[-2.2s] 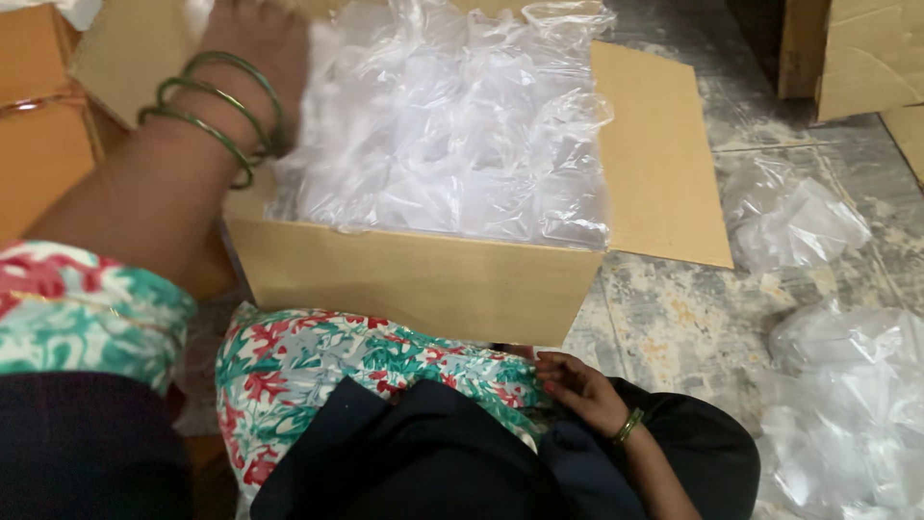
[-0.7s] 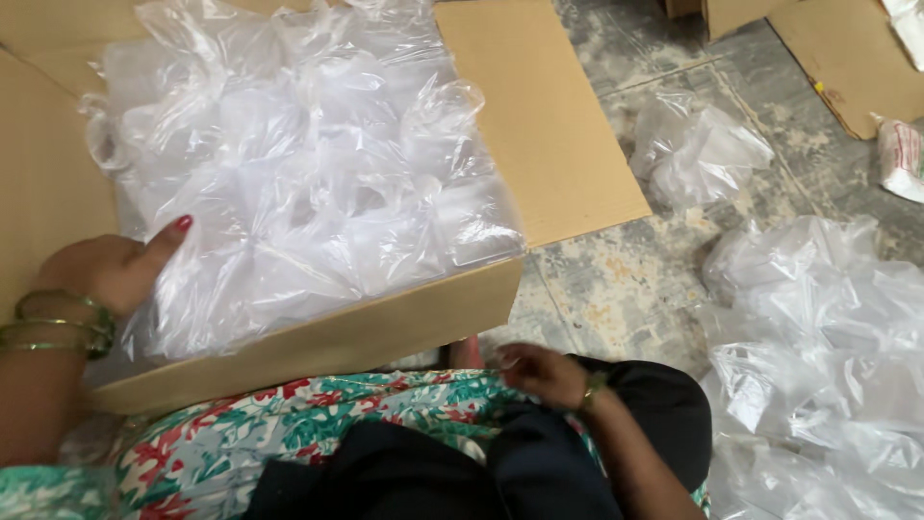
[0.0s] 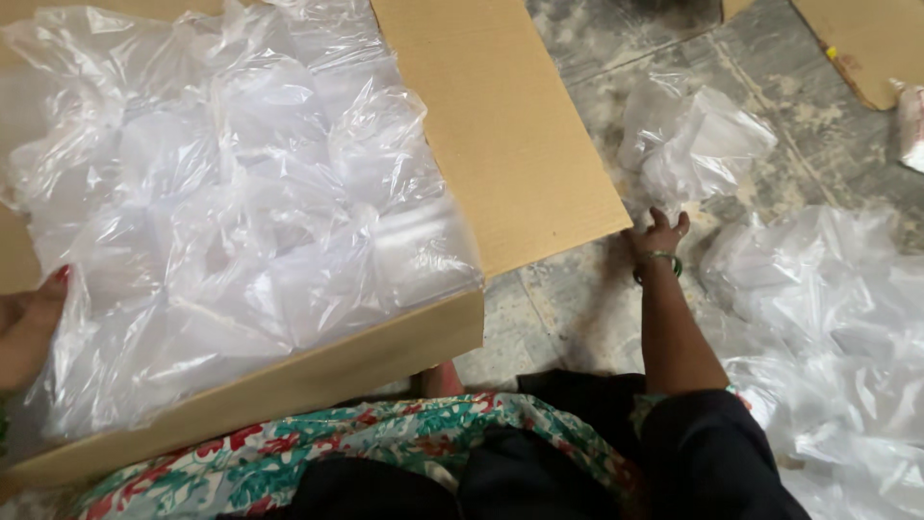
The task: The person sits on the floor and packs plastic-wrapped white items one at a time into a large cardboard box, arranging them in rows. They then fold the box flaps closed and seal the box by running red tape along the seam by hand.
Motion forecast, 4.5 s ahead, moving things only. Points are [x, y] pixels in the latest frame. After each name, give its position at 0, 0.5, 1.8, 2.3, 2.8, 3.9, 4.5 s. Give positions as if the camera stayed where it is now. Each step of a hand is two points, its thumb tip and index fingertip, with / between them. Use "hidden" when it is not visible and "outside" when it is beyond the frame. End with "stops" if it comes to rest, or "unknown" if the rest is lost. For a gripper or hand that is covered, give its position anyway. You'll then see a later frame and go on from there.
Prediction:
plastic-wrapped white item: [36, 390] [36, 403] [11, 394] stops
plastic-wrapped white item: [710, 147] [702, 159] [542, 344] [534, 327] [580, 391] [51, 248] [81, 268]
left hand: [62, 265]/[105, 313] [83, 266]/[91, 318] [385, 404]/[393, 381] [544, 349]/[494, 330] [561, 454]/[509, 331] [118, 189]/[44, 149] [109, 187]/[89, 218]
right hand: [615, 208]/[664, 186] [600, 218]/[651, 204] [574, 340]/[595, 316] [545, 334]/[540, 332] [589, 424]/[597, 373] [501, 423]/[492, 380] [493, 425]/[483, 388]

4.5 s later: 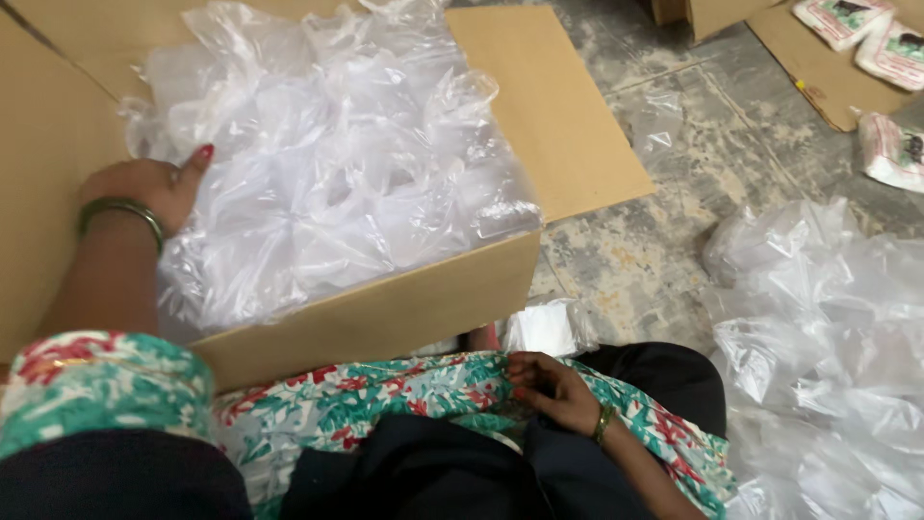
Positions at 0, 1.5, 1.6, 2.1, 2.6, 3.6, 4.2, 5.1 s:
plastic-wrapped white item: [180, 224] hidden hidden hidden hidden [139, 226] stops
plastic-wrapped white item: [546, 328] [530, 401] [530, 403] [521, 380] [534, 370] [538, 355] [261, 99] [127, 153]
plastic-wrapped white item: hidden [736, 351] [736, 351] [745, 325] [741, 325] [735, 365] stops
left hand: [206, 159]/[175, 191] [526, 391]/[524, 376] [527, 392]/[524, 375] [514, 384]/[505, 350] [523, 372]/[509, 329] [519, 352]/[511, 323] [274, 208]/[176, 70] [181, 147]/[129, 113]
right hand: [522, 395]/[513, 361] [722, 307]/[786, 291] [713, 315]/[778, 303] [711, 332]/[767, 320] [711, 332]/[767, 324] [579, 339]/[571, 322] [524, 352]/[509, 342] [506, 379]/[497, 373]

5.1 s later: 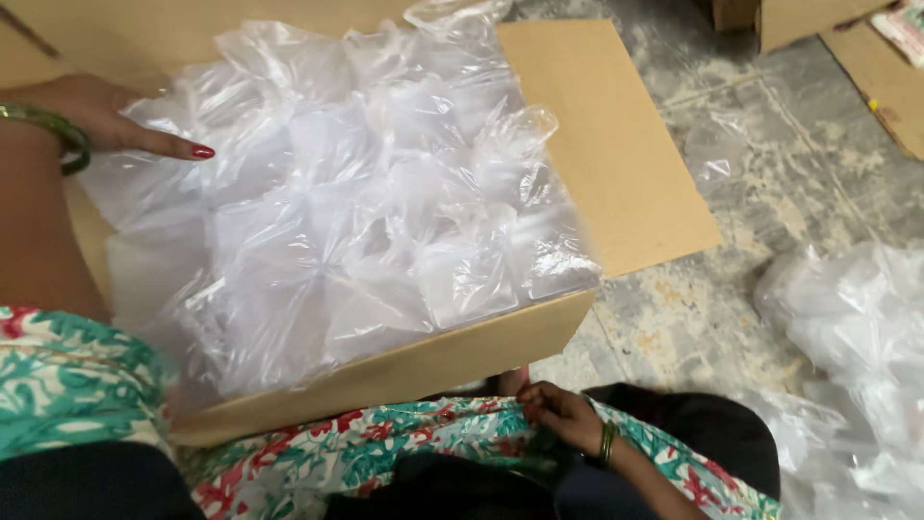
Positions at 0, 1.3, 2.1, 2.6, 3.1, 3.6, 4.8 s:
plastic-wrapped white item: [152, 166] [182, 134] [190, 140] [195, 129] [196, 137] [163, 174] [163, 174]
plastic-wrapped white item: [794, 430] hidden hidden hidden [790, 383] [782, 294] [471, 245]
plastic-wrapped white item: hidden hidden hidden hidden hidden [707, 296] [552, 199]
left hand: [208, 162]/[155, 121] [224, 147]/[153, 122] [207, 130]/[162, 144] [207, 119]/[169, 137] [228, 119]/[183, 144] [334, 158]/[263, 124] [454, 194]/[433, 194]
right hand: [532, 410]/[522, 402] [721, 369]/[776, 365] [707, 378]/[764, 378] [714, 388]/[759, 388] [727, 383]/[799, 383] [754, 307]/[801, 279] [437, 290]/[469, 210]

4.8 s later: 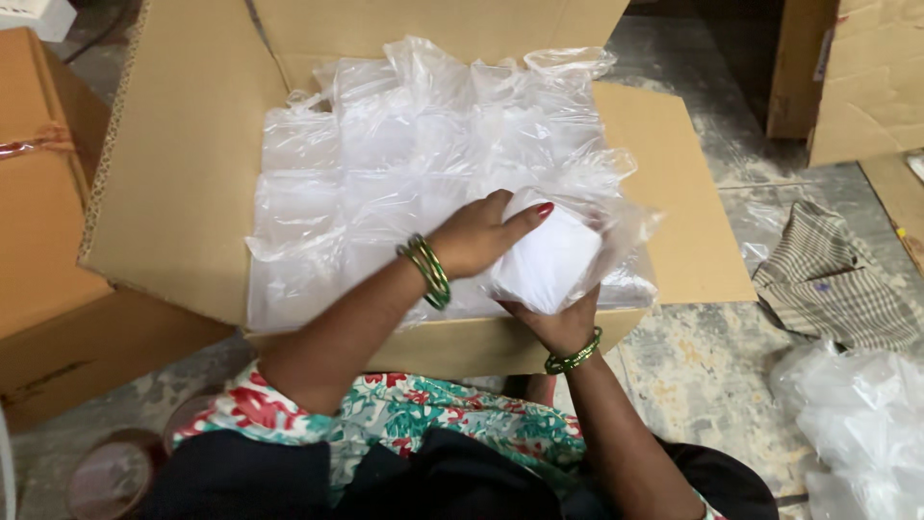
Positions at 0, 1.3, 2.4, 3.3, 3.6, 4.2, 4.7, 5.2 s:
plastic-wrapped white item: [546, 257] [319, 103] [308, 104] hidden hidden hidden hidden hidden
plastic-wrapped white item: [614, 238] [529, 244] [526, 252] [402, 109] [312, 102] [302, 103] hidden hidden
left hand: [529, 215]/[503, 214] [302, 115]/[299, 40] [327, 136]/[322, 93] [392, 51]/[335, 61] [289, 68]/[261, 82] [322, 139]/[290, 117] [331, 234]/[306, 188] [339, 258]/[312, 208]
right hand: [492, 297]/[536, 233] [490, 287]/[563, 226] [487, 293]/[557, 234] [478, 294]/[542, 213] [471, 295]/[527, 217] [507, 330]/[543, 273] [826, 370]/[903, 389] [812, 377]/[863, 383]

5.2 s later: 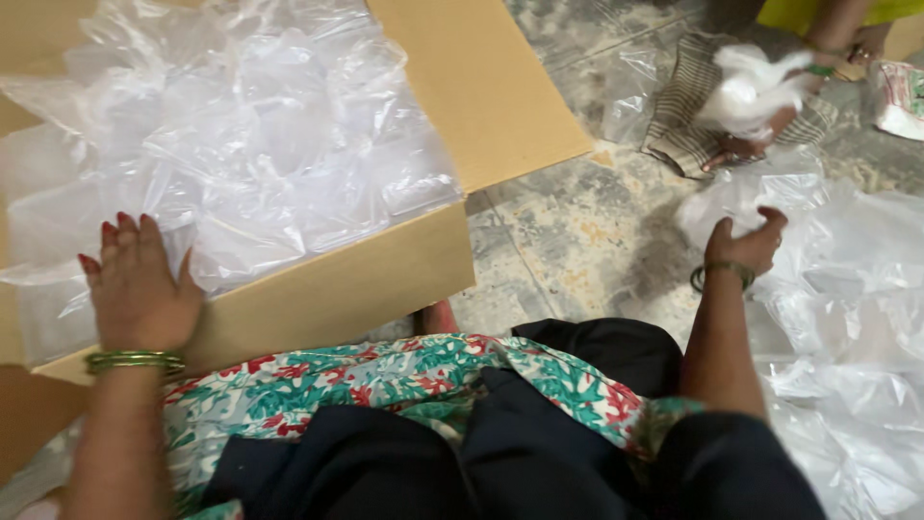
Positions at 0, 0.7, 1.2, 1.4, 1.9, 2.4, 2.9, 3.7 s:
large cardboard box: [231, 188] [231, 188] [231, 188] [231, 188] [231, 188] [231, 188] [262, 175] [331, 206]
plastic-wrapped white item: [736, 209] [565, 276] [38, 46] [10, 50] [32, 84] outside stops
left hand: [188, 261]/[138, 221] [517, 283]/[465, 212] outside [6, 20]/outside [87, 77]/[44, 59] [171, 160]/[124, 121] [58, 234]/[53, 240] [209, 323]/[204, 349]
right hand: [722, 212]/[769, 199] [648, 245]/[646, 214] [364, 197]/[377, 152] [366, 202]/[378, 155] [365, 206]/[377, 158] [380, 201]/[392, 157] [440, 180]/[489, 183] [557, 228]/[567, 238]

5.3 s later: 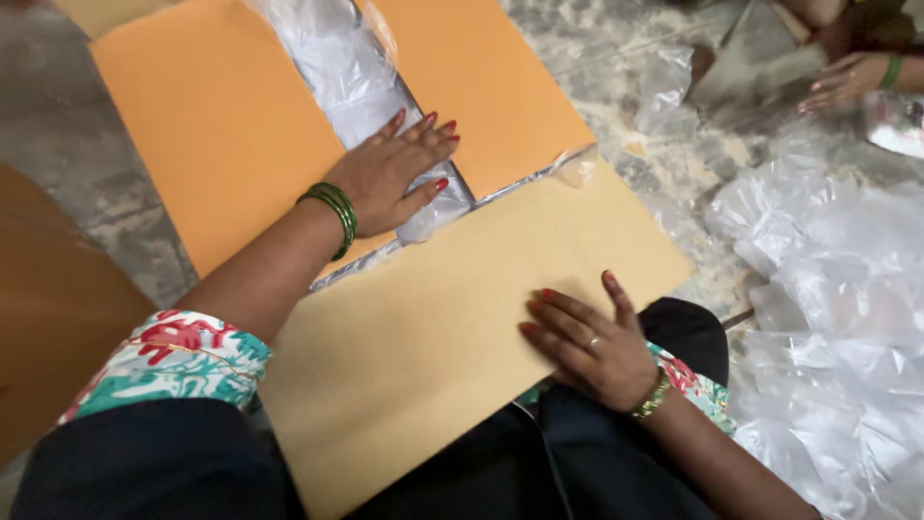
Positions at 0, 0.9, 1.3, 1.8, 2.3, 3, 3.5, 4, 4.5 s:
large cardboard box: [383, 188] [359, 134] [364, 126] [380, 123] [399, 143] [382, 183] [433, 134] [404, 130] [414, 127]
red tape roll: [94, 482] [94, 482] [94, 482] [94, 482] [94, 482] [94, 482] [94, 482] [108, 418] [121, 361]
left hand: [436, 187]/[450, 141] outside [266, 58]/[255, 49] [317, 103]/[287, 82] [293, 82]/[253, 43] [386, 19]/[367, 11] outside [98, 368]/[80, 393] [139, 375]/[129, 355]
right hand: [546, 356]/[524, 319] [375, 99]/[381, 30] outside [326, 8]/outside outside [397, 20]/[427, 6] [395, 53]/outside [367, 5]/outside [380, 10]/outside

